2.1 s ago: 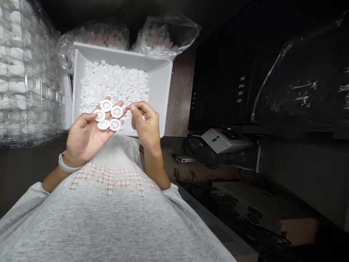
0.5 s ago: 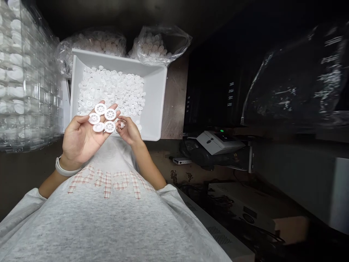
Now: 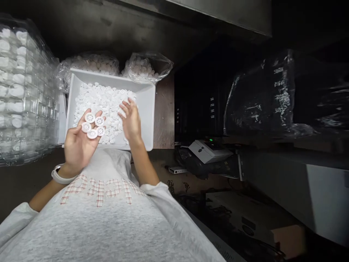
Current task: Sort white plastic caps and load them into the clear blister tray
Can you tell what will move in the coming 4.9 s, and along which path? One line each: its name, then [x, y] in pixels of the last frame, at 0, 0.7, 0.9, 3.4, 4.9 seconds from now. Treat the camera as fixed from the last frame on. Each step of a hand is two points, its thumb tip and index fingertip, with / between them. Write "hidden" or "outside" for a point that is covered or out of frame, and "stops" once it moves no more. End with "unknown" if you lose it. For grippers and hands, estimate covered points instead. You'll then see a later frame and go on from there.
handful of white plastic caps: [93, 125] [107, 128] [107, 128] outside hidden
left hand: [85, 122]/[94, 108] [89, 116]/[101, 114] [90, 118]/[102, 115] outside unknown
right hand: [131, 100]/[127, 96] [118, 114]/[106, 109] [116, 117]/[107, 118] [140, 115]/[137, 118] [125, 144]/[128, 145]

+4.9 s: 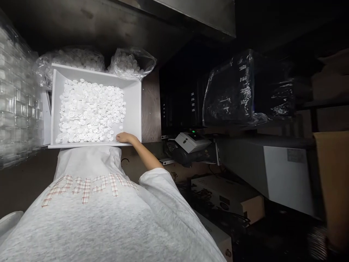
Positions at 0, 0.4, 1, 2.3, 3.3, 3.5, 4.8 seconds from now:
right hand: [115, 141]/[118, 141] [117, 139]/[121, 140] [101, 128]/[100, 130] [119, 133]/[119, 132] [93, 125]/[93, 126] [96, 130]/[96, 126] [101, 131]/[101, 133]

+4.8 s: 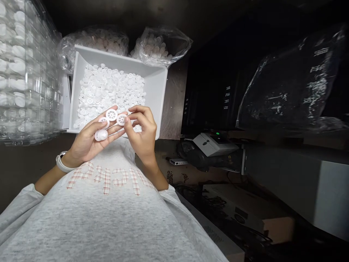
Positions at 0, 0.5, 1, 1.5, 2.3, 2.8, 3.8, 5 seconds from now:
left hand: [112, 120]/[116, 105] [111, 119]/[113, 104] [108, 117]/[113, 105] [105, 114]/[110, 100] [103, 112]/[113, 99] [89, 105]/[115, 103] stops
right hand: [125, 118]/[123, 121] [122, 124]/[127, 123] [104, 134]/[104, 130] [112, 131]/[114, 130] [115, 127]/[118, 130] [117, 128]/[121, 124] [110, 133]/[117, 124] [101, 133]/[103, 128]

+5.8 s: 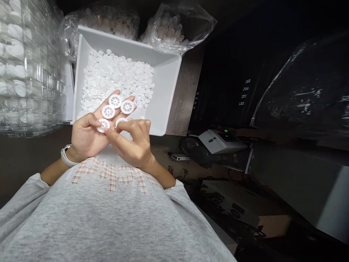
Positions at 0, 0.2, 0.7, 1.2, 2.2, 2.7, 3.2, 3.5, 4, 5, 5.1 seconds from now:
handful of white plastic caps: [115, 113] [115, 113] [113, 113] [113, 113] [111, 109] [113, 109] [120, 111] [125, 113] [118, 118] stops
left hand: [104, 119]/[117, 88] [106, 122]/[119, 89] [107, 123]/[112, 89] [111, 126]/[112, 86] [108, 112]/[110, 89] [105, 105]/[115, 88] [137, 129]/[138, 90] [118, 115]/[102, 77] [107, 102]/[111, 88] [117, 108]/[107, 91] [118, 109]/[104, 90]
right hand: [110, 129]/[107, 131] [110, 129]/[108, 131] [112, 127]/[122, 121] [115, 126]/[123, 117] unknown

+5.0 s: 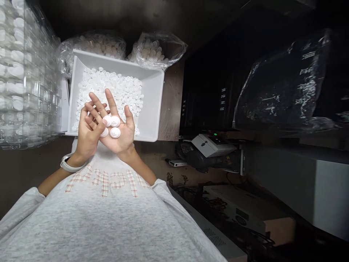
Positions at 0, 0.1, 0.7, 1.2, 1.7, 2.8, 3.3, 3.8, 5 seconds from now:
handful of white plastic caps: [111, 126] [110, 127] [110, 126] [49, 123] outside hidden hidden hidden hidden
handful of white plastic caps: hidden hidden hidden hidden hidden hidden hidden [135, 120] [114, 124]
left hand: [107, 117]/[98, 102] [108, 117]/[96, 102] [88, 106]/[103, 106] [90, 116]/[94, 111] outside outside unknown
right hand: [125, 102]/[100, 89] [125, 102]/[100, 90] [129, 102]/[103, 88] [89, 121]/[80, 115] [107, 121]/[102, 116] [131, 131]/[132, 127] [129, 136]/[131, 135] [129, 119]/[126, 121] [118, 109]/[119, 112]

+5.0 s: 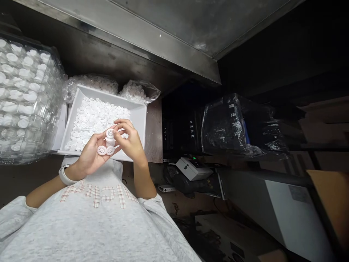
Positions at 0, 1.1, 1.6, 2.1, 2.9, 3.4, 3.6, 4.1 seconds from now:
left hand: [105, 133]/[116, 123] [101, 132]/[110, 126] [99, 131]/[108, 125] [99, 130]/[112, 125] [97, 131]/[110, 126] [99, 131]/[112, 125] [99, 130]/[111, 126] [99, 131]/[109, 126]
right hand: [113, 131]/[113, 133] [120, 142]/[117, 140] [119, 145]/[117, 142] [114, 137]/[113, 132] [112, 144]/[116, 131] [107, 138]/[111, 127] [107, 141]/[111, 139] [106, 140]/[109, 140]

